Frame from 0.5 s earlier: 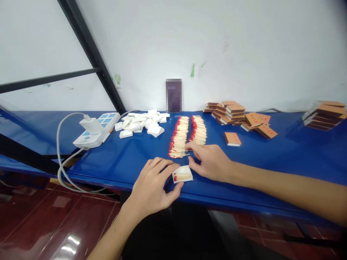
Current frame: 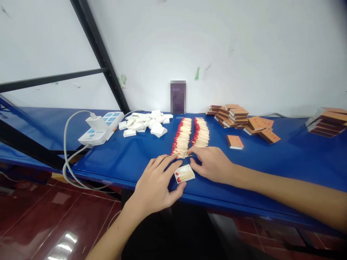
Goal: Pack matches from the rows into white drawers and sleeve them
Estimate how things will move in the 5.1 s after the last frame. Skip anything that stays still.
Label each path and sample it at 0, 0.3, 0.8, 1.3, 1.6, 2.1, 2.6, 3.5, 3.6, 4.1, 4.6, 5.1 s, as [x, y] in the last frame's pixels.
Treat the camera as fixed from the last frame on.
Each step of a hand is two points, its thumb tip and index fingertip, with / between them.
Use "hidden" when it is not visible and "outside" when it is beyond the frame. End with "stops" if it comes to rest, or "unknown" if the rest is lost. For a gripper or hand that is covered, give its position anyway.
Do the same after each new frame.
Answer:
left hand: [182, 181]/[183, 164] [183, 181]/[185, 167] [182, 181]/[184, 168] [182, 181]/[183, 168] [182, 180]/[183, 167] [183, 180]/[184, 167] [181, 184]/[184, 171] [186, 185]/[185, 163] [186, 187]/[186, 164] [186, 186]/[184, 167] [185, 187]/[183, 166] [183, 181]/[181, 163]
right hand: [192, 158]/[190, 156] [192, 158]/[192, 160] [192, 158]/[186, 154] [192, 159]/[186, 154] [192, 158]/[186, 155] [191, 160]/[190, 162] stops

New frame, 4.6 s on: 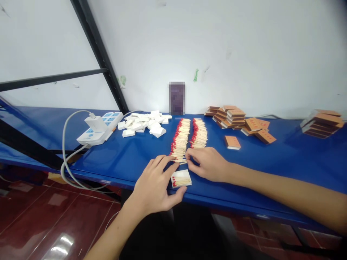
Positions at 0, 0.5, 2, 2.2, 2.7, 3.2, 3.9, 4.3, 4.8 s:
right hand: [190, 162]/[191, 163] [190, 162]/[189, 163] [188, 160]/[188, 162] [189, 160]/[189, 163] [191, 163]/[192, 163] [190, 160]/[186, 161] [190, 161]/[184, 164] [190, 163]/[184, 165] [191, 161]/[184, 161]

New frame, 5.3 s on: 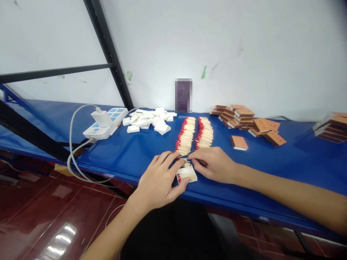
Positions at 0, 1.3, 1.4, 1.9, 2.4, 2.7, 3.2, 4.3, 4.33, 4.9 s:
white matchbox drawer: [187, 175] [186, 173] [186, 173] [186, 173] [186, 173] [186, 173] [186, 173] [178, 173] [178, 173] [184, 176]
left hand: [187, 178]/[186, 163] [186, 176]/[187, 162] [186, 176]/[186, 162] [186, 176]/[186, 160] [187, 176]/[186, 163] [186, 177]/[186, 164] [185, 175]/[185, 162] [176, 177]/[178, 168] [177, 178]/[179, 169] [182, 181]/[182, 170]
right hand: [194, 160]/[188, 161] [194, 162]/[186, 164] [194, 162]/[185, 163] [195, 160]/[186, 157] [194, 161]/[183, 158] [194, 161]/[182, 157] [194, 160]/[185, 159] [188, 165]/[190, 166] [188, 165]/[190, 166] [191, 162]/[189, 164]

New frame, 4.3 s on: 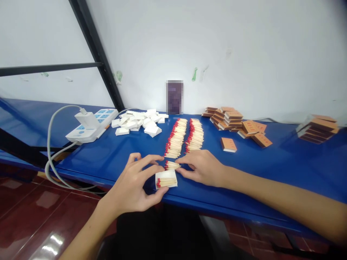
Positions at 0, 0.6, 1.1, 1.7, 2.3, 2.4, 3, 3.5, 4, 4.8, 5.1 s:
white matchbox drawer: [166, 179] [172, 182] [173, 181] [174, 180] [171, 181] [171, 181] [171, 180] [171, 180] [171, 178] stops
left hand: [164, 184]/[166, 174] [170, 187]/[170, 176] [171, 186]/[172, 173] [171, 186]/[175, 171] [171, 189]/[167, 177] [171, 188]/[167, 177] [171, 187]/[168, 177] [170, 186]/[169, 176] [171, 183]/[169, 174] stops
right hand: [177, 169]/[179, 170] [180, 166]/[179, 168] [180, 166]/[178, 167] [180, 165]/[179, 166] [181, 164]/[180, 165] [181, 164]/[180, 165] [182, 163]/[180, 164] [182, 162]/[182, 163] [182, 161]/[183, 163] [181, 169]/[181, 171] [182, 174]/[179, 175]

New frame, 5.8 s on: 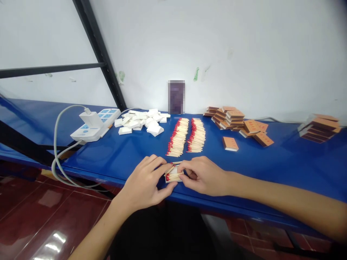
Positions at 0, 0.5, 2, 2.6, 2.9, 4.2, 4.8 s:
left hand: [175, 180]/[175, 169] [173, 182]/[179, 171] [171, 183]/[176, 167] [172, 191]/[181, 168] [172, 192]/[181, 168] [163, 170]/[173, 161] [164, 166]/[170, 167]
right hand: [181, 177]/[180, 178] [187, 169]/[188, 173] [187, 167]/[178, 164] [182, 165]/[180, 166] [183, 165]/[181, 166] [184, 168]/[182, 166] [182, 177]/[182, 181]

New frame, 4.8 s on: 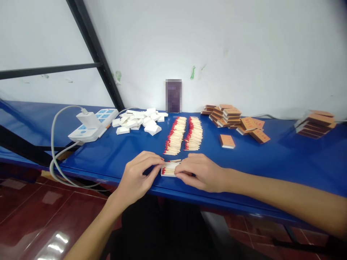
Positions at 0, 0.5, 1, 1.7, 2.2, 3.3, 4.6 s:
white matchbox drawer: [170, 169] [171, 170] [171, 170] [171, 170] [171, 170] [172, 179] [173, 178]
left hand: [161, 164]/[166, 165] [164, 169]/[172, 165] [159, 171]/[173, 162] [164, 176]/[174, 162] [164, 180]/[175, 168] [166, 186]/[169, 180] [167, 185]/[175, 168]
right hand: [178, 175]/[178, 179] [184, 190]/[187, 194] [183, 188]/[181, 194] [185, 186]/[179, 192] [187, 161]/[182, 165] [184, 169]/[186, 171] [181, 164]/[182, 165]

